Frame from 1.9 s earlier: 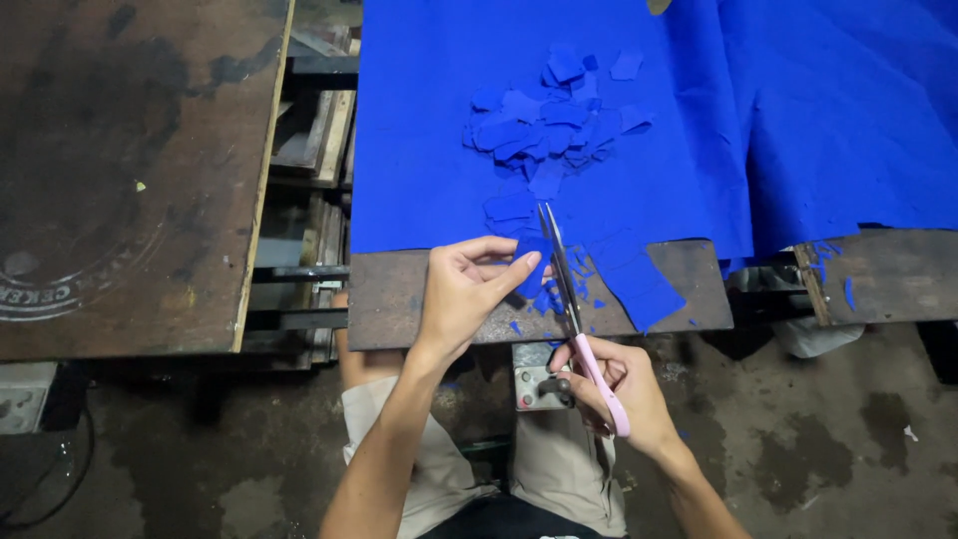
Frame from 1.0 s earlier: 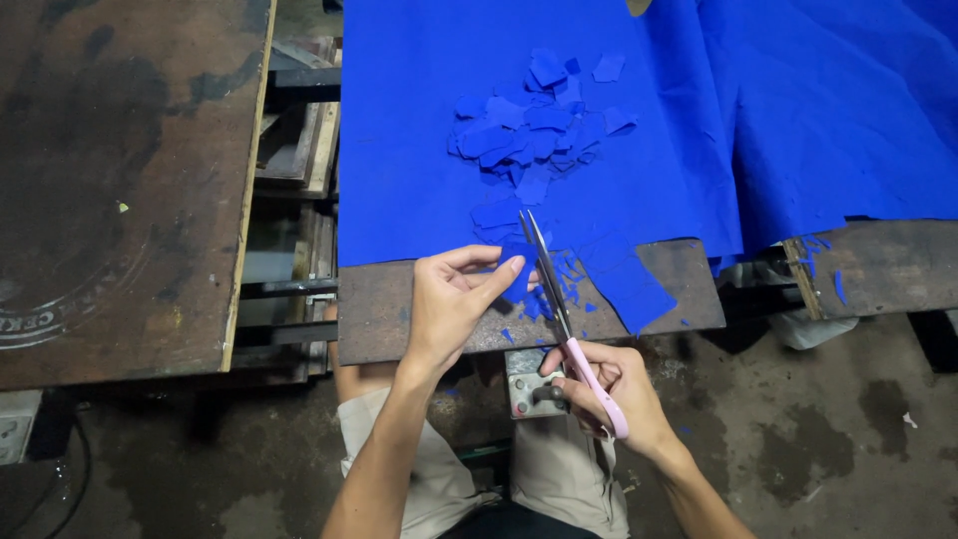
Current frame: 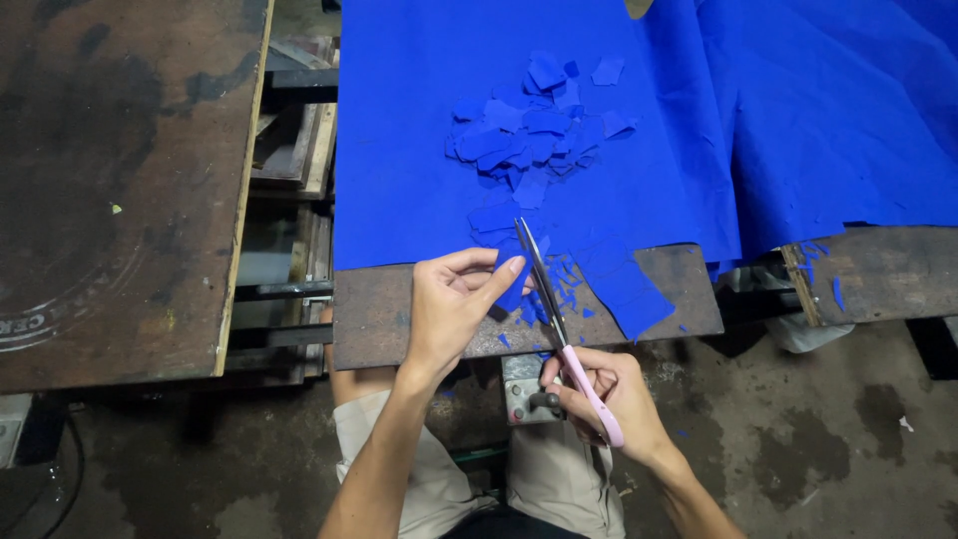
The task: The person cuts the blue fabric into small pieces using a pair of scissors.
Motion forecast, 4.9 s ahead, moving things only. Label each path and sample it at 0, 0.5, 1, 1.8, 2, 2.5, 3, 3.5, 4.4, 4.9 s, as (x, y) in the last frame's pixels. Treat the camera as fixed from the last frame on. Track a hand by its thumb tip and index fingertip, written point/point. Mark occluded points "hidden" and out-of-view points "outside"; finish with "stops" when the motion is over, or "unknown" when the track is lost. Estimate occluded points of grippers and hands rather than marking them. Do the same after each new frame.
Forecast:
small blue fabric piece: (510, 274) (513, 279) (513, 281) (507, 277) (501, 268) (497, 260) (501, 261) (502, 264) (499, 264) (494, 256)

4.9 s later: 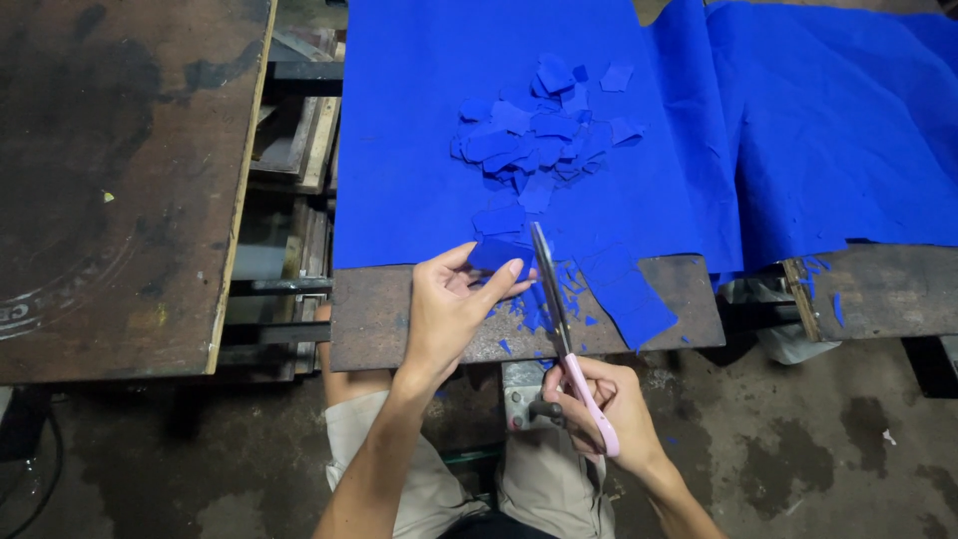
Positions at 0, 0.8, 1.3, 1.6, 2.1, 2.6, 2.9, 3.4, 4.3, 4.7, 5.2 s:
small blue fabric piece: (501, 259) (512, 246) (518, 251) (521, 253) (521, 254) (520, 254) (519, 253) (520, 253) (526, 288) (522, 285) (520, 270)
left hand: (520, 266)/(521, 256) (525, 270)/(511, 266) (527, 273)/(516, 265) (529, 278)/(518, 266) (531, 279)/(520, 267) (530, 278)/(516, 271) (530, 277)/(519, 268) (529, 278)/(517, 268) (544, 293)/(543, 284) (542, 290)/(540, 283) (536, 283)/(530, 270)

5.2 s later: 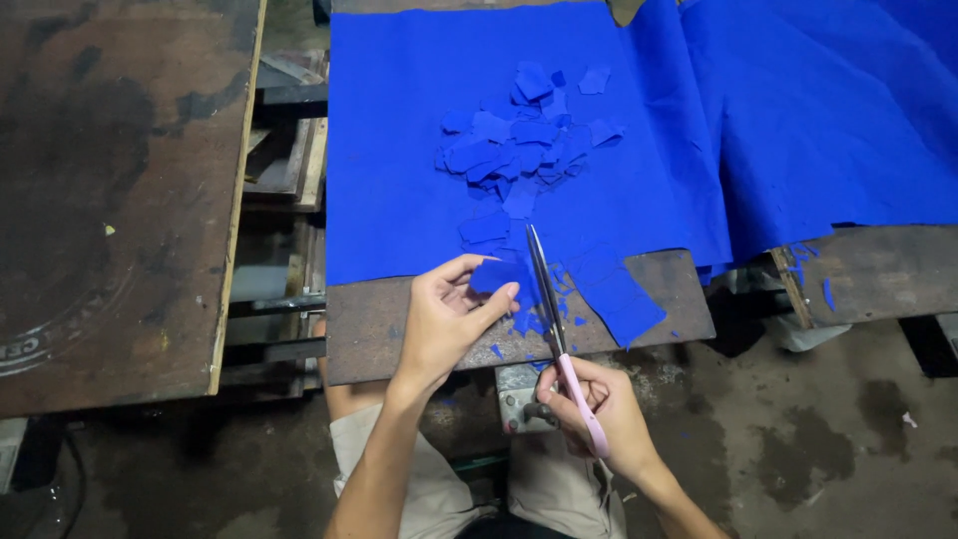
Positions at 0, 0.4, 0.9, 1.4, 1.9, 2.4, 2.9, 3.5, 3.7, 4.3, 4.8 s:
pink-handled scissors: (560, 343) (563, 343) (567, 343) (565, 347) (598, 334) (601, 314) (608, 252) (598, 245) (592, 239) (599, 239) (588, 280)
small blue fabric piece: (498, 277) (492, 262) (493, 250) (491, 242) stops
small blue fabric piece: hidden (525, 288) (525, 288) (525, 288) (525, 288) (528, 278) (547, 289) (533, 275) (543, 281) (525, 291) (505, 275)
left hand: (518, 288)/(512, 276) (499, 267)/(506, 266) (498, 240)/(494, 237) (486, 230)/(489, 212) (536, 302)/(530, 284) (536, 288)/(538, 274) (528, 305)/(550, 293) (522, 287)/(511, 223) (528, 295)/(522, 235) (524, 285)/(530, 260) (519, 280)/(519, 263)
right hand: (537, 391)/(547, 401) (536, 389)/(548, 400) (538, 391)/(551, 401) (534, 391)/(547, 401) (562, 384)/(567, 374) (567, 366)/(570, 357) (556, 306)/(570, 287) (545, 295)/(571, 278) (531, 303)/(567, 272) (546, 289)/(573, 270) (546, 340)/(558, 319)

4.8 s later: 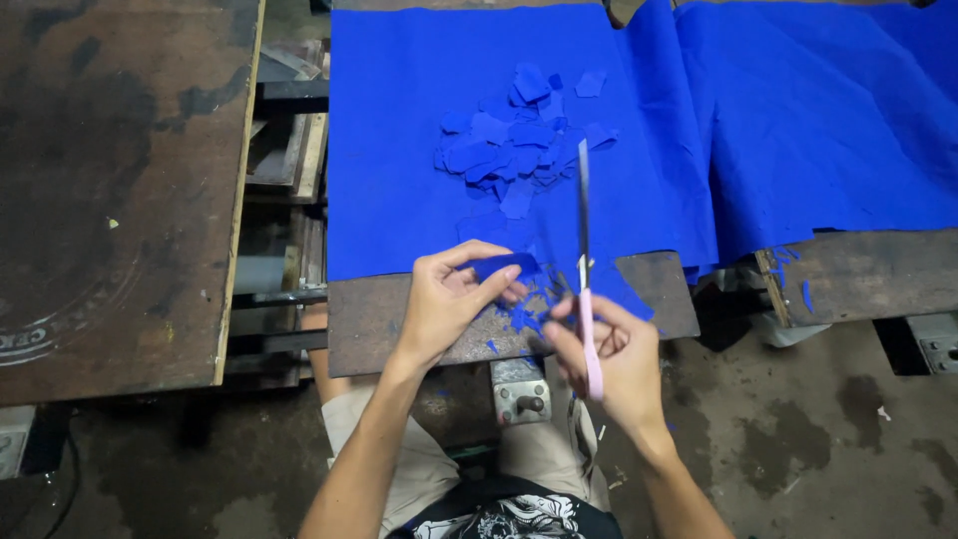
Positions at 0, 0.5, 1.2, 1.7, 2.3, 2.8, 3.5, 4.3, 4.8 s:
pink-handled scissors: (585, 274) (559, 328) (553, 332) (547, 332) (551, 337) stops
right hand: (544, 332)/(556, 312) (536, 386)/(533, 378) (534, 389)/(534, 389) (529, 387)/(531, 388) (527, 389)/(533, 392) (533, 390)/(535, 391) (536, 390)/(540, 392) (536, 391)/(535, 389) (537, 391)/(531, 389)

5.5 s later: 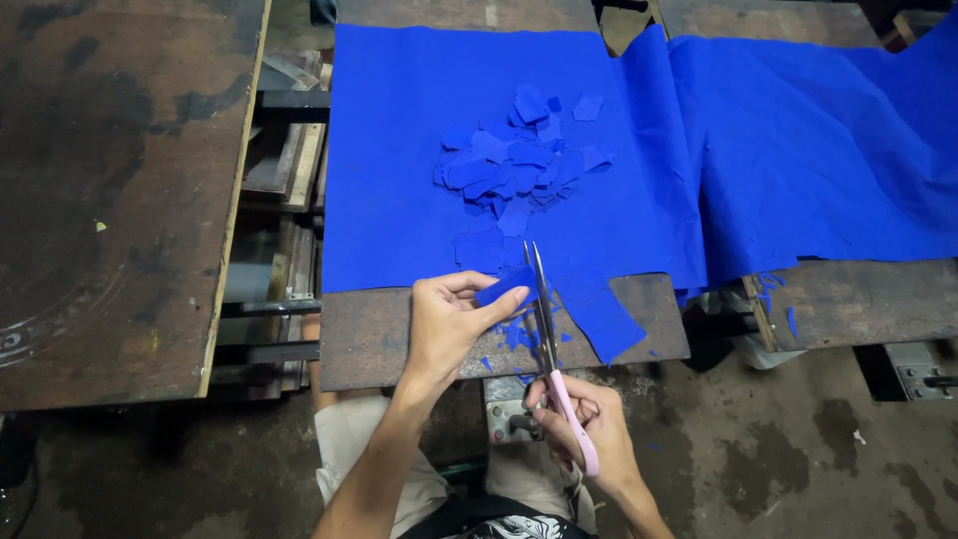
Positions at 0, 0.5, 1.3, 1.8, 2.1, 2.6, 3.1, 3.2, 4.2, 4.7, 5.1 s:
small blue fabric piece: (506, 289) (504, 288) (497, 281) (499, 284) (501, 287) (500, 289) (502, 291) (501, 291) (521, 311) (520, 313) (528, 317)
left hand: (525, 295)/(517, 285) (524, 296)/(509, 284) (513, 286)/(509, 274) (517, 289)/(514, 270) (519, 289)/(516, 278) (519, 291)/(515, 283) (522, 293)/(516, 283) (520, 292)/(515, 285) (529, 305)/(521, 297) (529, 309)/(520, 291) (534, 312)/(528, 308)

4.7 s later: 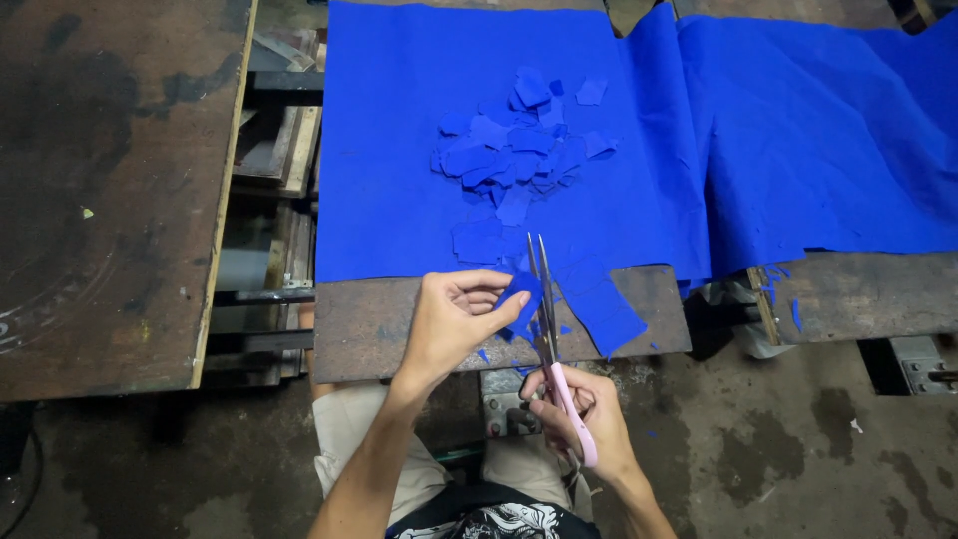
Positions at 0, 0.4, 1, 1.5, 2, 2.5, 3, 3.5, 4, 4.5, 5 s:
small blue fabric piece: (519, 302) (527, 307) (523, 302) (511, 288) (500, 284) (502, 275) (501, 278) (502, 280) (500, 280) (496, 278) (493, 267)
left hand: (529, 298)/(520, 280) (534, 302)/(528, 298) (528, 297)/(518, 281) (524, 291)/(522, 278) (518, 284)/(512, 274) (514, 278)/(516, 267) (516, 283)/(512, 270) (519, 288)/(514, 269) (517, 286)/(513, 272) (512, 284)/(509, 269) (505, 276)/(508, 256)

